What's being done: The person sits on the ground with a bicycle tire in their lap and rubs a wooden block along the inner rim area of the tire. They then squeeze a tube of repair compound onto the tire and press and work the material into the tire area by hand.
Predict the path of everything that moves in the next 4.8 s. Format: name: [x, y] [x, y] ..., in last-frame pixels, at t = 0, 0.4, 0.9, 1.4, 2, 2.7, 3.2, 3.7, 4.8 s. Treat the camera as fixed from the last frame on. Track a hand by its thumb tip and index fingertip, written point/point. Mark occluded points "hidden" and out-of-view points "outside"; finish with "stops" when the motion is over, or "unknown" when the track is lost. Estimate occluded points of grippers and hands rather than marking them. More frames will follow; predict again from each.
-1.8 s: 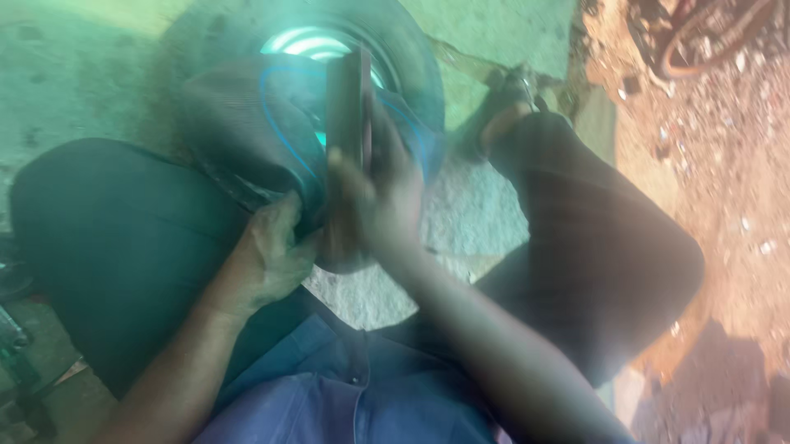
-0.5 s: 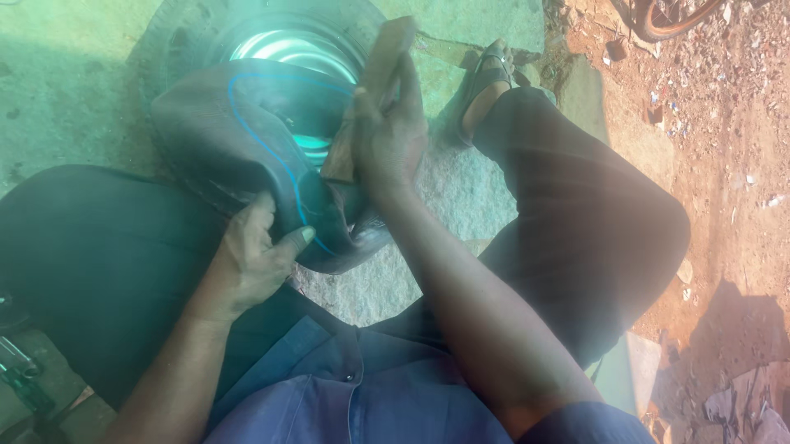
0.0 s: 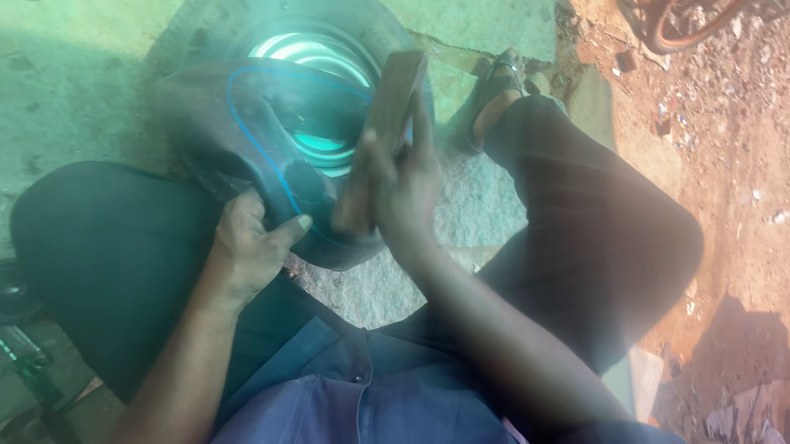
wooden sanding block: [381, 142] [382, 144] [321, 255] [328, 193] [371, 133] [357, 136] [376, 120] [345, 223] [386, 130]
left hand: [309, 220]/[309, 204] [307, 216]/[308, 205] [302, 213]/[292, 208] [307, 213]/[302, 203] [307, 216]/[300, 206] [315, 226]/[298, 227] [310, 223]/[299, 231] [303, 212]/[300, 219] [308, 227]/[299, 239]
right hand: [371, 155]/[413, 112] [373, 153]/[413, 109] [316, 219]/[344, 145] [320, 195]/[353, 128] [363, 142]/[406, 93] [349, 143]/[389, 91] [363, 131]/[411, 79] [334, 215]/[371, 148] [369, 143]/[414, 104]

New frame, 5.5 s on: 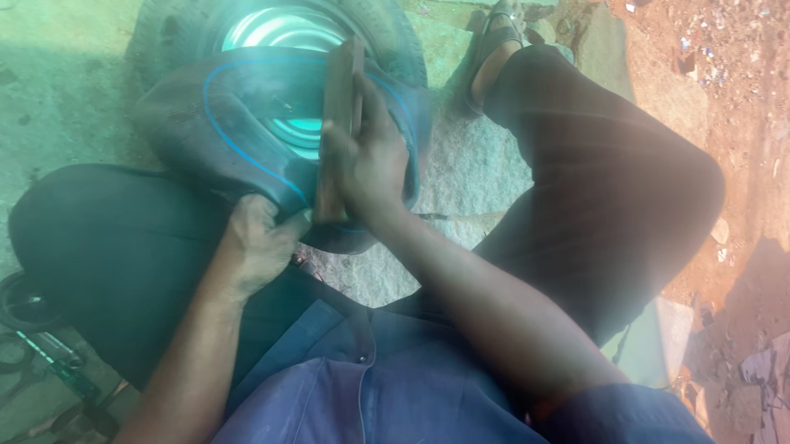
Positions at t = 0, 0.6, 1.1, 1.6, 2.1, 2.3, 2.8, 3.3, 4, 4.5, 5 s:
wooden sanding block: [338, 131] [346, 146] [314, 240] [323, 152] [353, 88] [324, 216] [324, 179] [349, 105] [318, 209] [334, 122] [360, 83]
left hand: [310, 213]/[311, 217] [295, 200]/[295, 220] [301, 200]/[299, 211] [310, 211]/[305, 216] [313, 216]/[310, 222] [302, 209]/[301, 202] [315, 219]/[297, 224] [320, 230]/[301, 231] [309, 220]/[301, 218] [319, 229]/[293, 231] [318, 223]/[302, 225]
right hand: [332, 130]/[367, 77] [336, 155]/[372, 96] [306, 209]/[324, 133] [314, 150]/[336, 82] [346, 96]/[386, 42] [310, 185]/[330, 109] [310, 173]/[330, 97] [344, 107]/[380, 51] [309, 182]/[328, 107] [326, 124]/[359, 62] [347, 94]/[390, 36]

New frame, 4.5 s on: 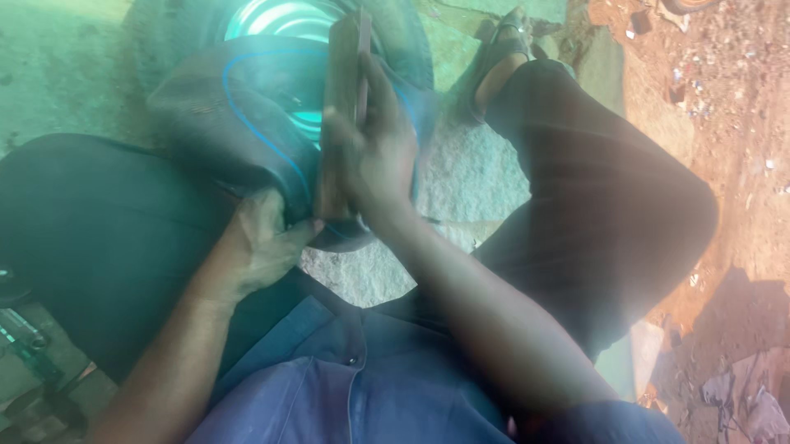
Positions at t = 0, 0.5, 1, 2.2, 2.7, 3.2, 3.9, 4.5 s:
wooden sanding block: [342, 116] [371, 79] [360, 119] [360, 89] [336, 187] [311, 217] [348, 113] [323, 167]
left hand: [314, 224]/[286, 223] [313, 218]/[297, 218] [302, 202]/[298, 197] [300, 199]/[284, 200] [292, 195]/[279, 182] [298, 201]/[284, 195] [299, 204]/[277, 205] [298, 206]/[291, 214]
right hand: [333, 117]/[373, 58] [357, 88]/[406, 34] [347, 126]/[395, 59] [342, 103]/[394, 45] [314, 180]/[350, 104] [303, 187]/[331, 117] [335, 131]/[384, 64] [311, 171]/[338, 102]

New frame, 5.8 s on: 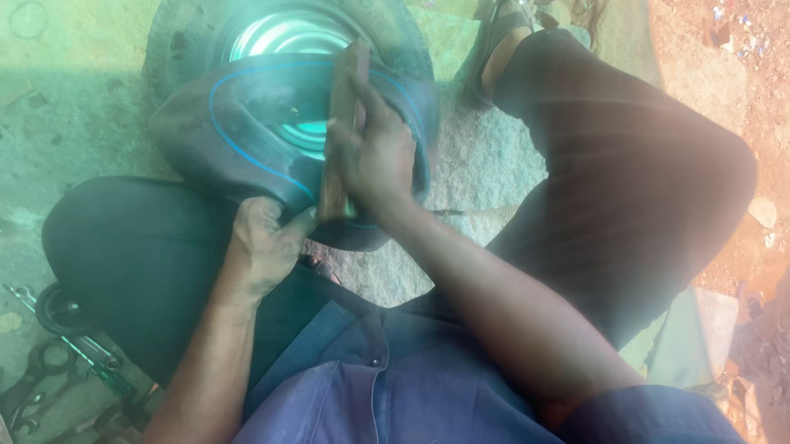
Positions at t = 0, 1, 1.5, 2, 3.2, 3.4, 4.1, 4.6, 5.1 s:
wooden sanding block: [343, 132] [368, 138] [328, 235] [337, 186] [317, 226] [357, 91] [340, 131] [366, 84] [352, 145]
left hand: [312, 211]/[307, 225] [305, 202]/[304, 204] [305, 209]/[307, 197] [315, 220]/[319, 217] [306, 210]/[311, 210] [315, 213]/[312, 224] [318, 224]/[318, 221] [319, 228]/[317, 224] [308, 215]/[309, 210]
right hand: [337, 126]/[356, 70] [358, 146]/[383, 91] [319, 226]/[314, 162] [324, 180]/[334, 116] [308, 215]/[318, 137] [344, 112]/[385, 52] [332, 128]/[361, 70] [356, 96]/[401, 43] [340, 149]/[372, 91]

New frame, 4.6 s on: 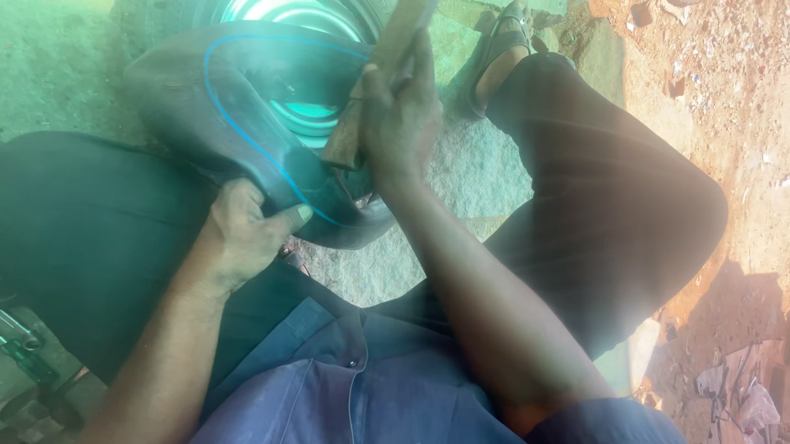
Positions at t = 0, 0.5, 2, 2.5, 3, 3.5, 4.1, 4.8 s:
wooden sanding block: [378, 76] [355, 137] [337, 92] [377, 86] [326, 184] [301, 204] [350, 67] [329, 121]
black inner tube with blue stripe: [265, 126] [264, 121] [265, 122] [263, 124] [267, 116] [268, 110] [258, 120] [272, 124]
left hand: [303, 219]/[301, 214] [296, 204]/[296, 198] [297, 203]/[287, 201] [299, 207]/[292, 193] [294, 201]/[279, 191] [293, 203]/[278, 199] [296, 204]/[288, 193] [308, 222]/[289, 210]
right hand: [366, 87]/[418, 42] [343, 140]/[382, 85] [337, 95]/[375, 37] [367, 85]/[411, 33] [312, 177]/[340, 102] [292, 172]/[314, 88] [336, 89]/[386, 29] [318, 106]/[349, 40]

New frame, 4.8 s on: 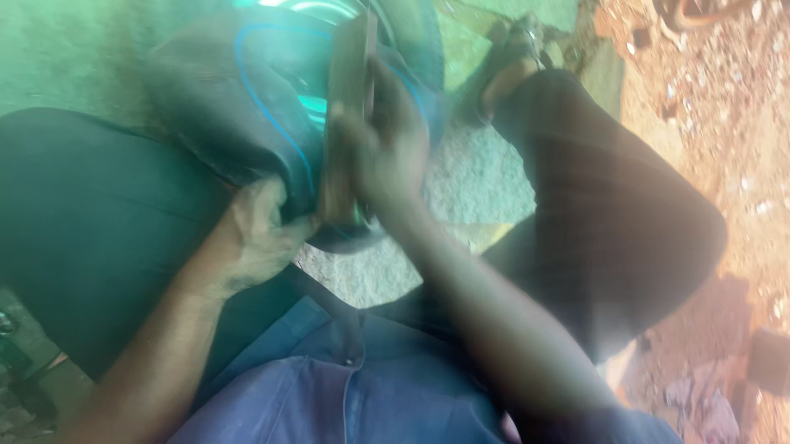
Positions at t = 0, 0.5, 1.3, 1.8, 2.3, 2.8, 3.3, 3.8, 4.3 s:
wooden sanding block: [348, 121] [387, 88] [379, 93] [392, 109] [339, 218] [327, 186] [370, 107] [392, 100] [354, 186]
left hand: [314, 220]/[295, 206] [312, 220]/[307, 209] [309, 218]/[293, 208] [304, 208]/[306, 193] [302, 207]/[307, 200] [305, 206]/[300, 220] [302, 208]/[299, 211] [301, 199]/[295, 207] [297, 197]/[294, 200]
right hand: [339, 105]/[377, 41] [382, 89]/[421, 52] [376, 84]/[431, 42] [377, 102]/[433, 58] [328, 211]/[364, 145] [320, 186]/[354, 125] [362, 108]/[404, 70] [372, 106]/[418, 64] [347, 158]/[386, 104]

